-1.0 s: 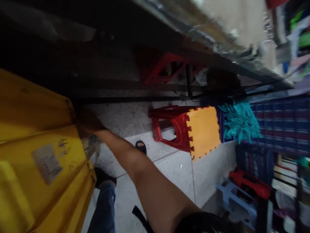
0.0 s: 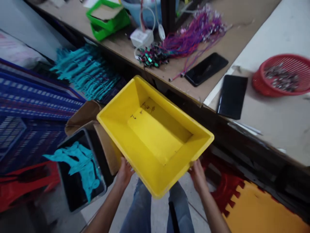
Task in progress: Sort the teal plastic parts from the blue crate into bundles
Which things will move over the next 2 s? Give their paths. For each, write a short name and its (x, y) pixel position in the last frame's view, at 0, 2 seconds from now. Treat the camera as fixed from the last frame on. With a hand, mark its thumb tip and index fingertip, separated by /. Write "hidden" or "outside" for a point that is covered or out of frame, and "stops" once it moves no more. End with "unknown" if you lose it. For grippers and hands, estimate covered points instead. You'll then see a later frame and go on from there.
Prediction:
yellow plastic bin: (155, 135) (157, 161)
left hand: (131, 156)/(134, 155) (117, 182)/(118, 180)

